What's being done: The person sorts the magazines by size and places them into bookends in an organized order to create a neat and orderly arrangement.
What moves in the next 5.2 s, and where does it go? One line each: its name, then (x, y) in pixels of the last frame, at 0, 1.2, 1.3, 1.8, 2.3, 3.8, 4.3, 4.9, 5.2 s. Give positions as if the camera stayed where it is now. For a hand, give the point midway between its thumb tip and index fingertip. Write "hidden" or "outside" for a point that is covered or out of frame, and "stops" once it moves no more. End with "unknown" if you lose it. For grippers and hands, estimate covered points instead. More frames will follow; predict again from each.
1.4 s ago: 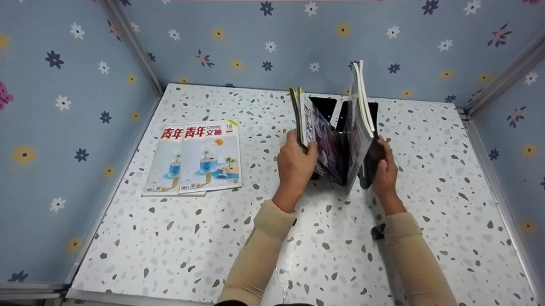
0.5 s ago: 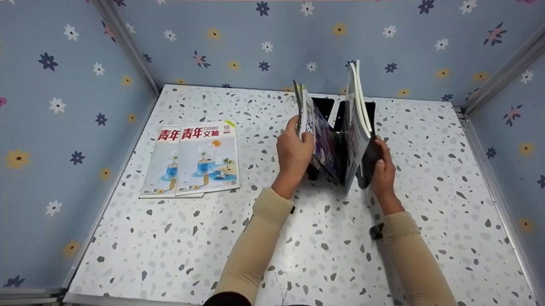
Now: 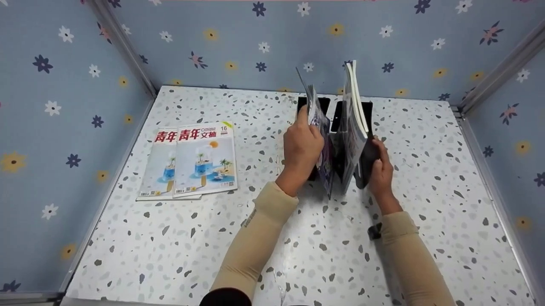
magazine with dark purple cover: (320, 132) (314, 135) (313, 135) (313, 134) (319, 129) (320, 128) (327, 119) (323, 124) (328, 122)
left hand: (302, 111) (306, 125) (307, 128) (304, 133) (312, 128) (312, 119) (322, 121) (315, 117) (320, 121)

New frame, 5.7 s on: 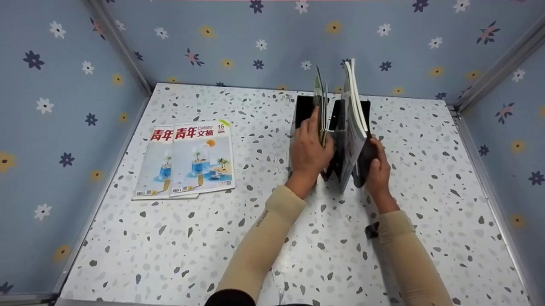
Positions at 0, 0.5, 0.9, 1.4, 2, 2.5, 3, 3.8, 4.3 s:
left hand: (316, 116) (313, 126) (306, 133) (299, 140) (276, 150) (245, 156) (216, 162) (180, 167) (177, 171)

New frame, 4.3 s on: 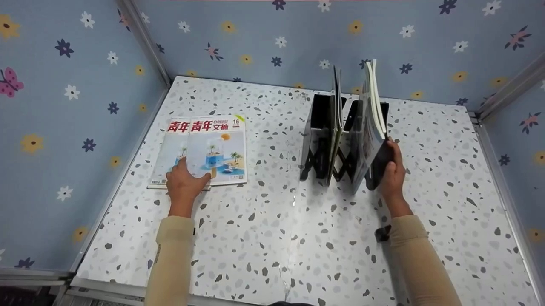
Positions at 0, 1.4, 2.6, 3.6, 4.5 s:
light blue magazine with red Chinese title: (216, 150) (216, 150) (219, 156) (220, 165) (231, 148)
left hand: (191, 162) (195, 162) (187, 155) (184, 157) (206, 134)

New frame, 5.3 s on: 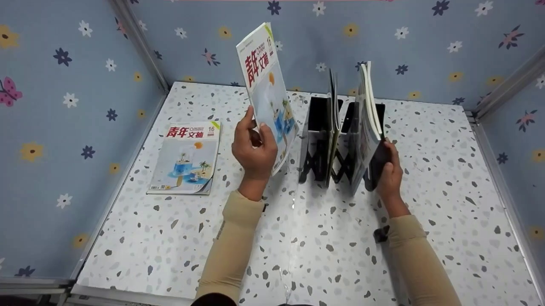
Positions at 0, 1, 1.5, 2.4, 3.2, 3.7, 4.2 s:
light blue magazine with red Chinese title: (270, 99) (309, 100) (307, 115) (310, 123) (310, 123) (309, 124) (312, 114)
left hand: (251, 114) (298, 124) (297, 132) (302, 138) (302, 133) (298, 140) (297, 134)

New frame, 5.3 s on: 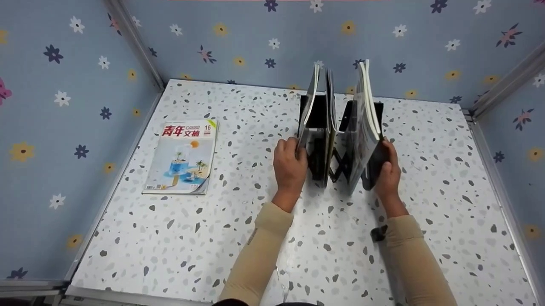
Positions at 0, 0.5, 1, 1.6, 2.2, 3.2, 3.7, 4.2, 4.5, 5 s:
light blue magazine with red Chinese title: (307, 119) (306, 120) (310, 121) (305, 120) (308, 121) (319, 123) stops
left hand: (293, 142) (294, 138) (301, 133) (298, 132) (300, 133) (275, 144) (215, 146) (195, 154) (181, 164) (166, 174)

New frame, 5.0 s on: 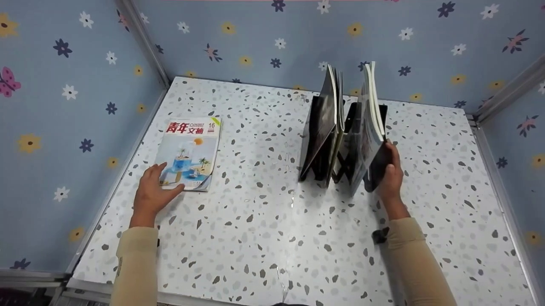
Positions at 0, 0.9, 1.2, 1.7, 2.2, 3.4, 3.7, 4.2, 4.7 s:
light blue magazine with red Chinese title: (183, 153) (183, 153) (183, 153) (183, 153) (183, 152) (185, 153) (186, 154) (191, 155) (194, 158)
left hand: (169, 170) (162, 171) (161, 172) (162, 173) (161, 170) (155, 157) (155, 157) (156, 157) (158, 154)

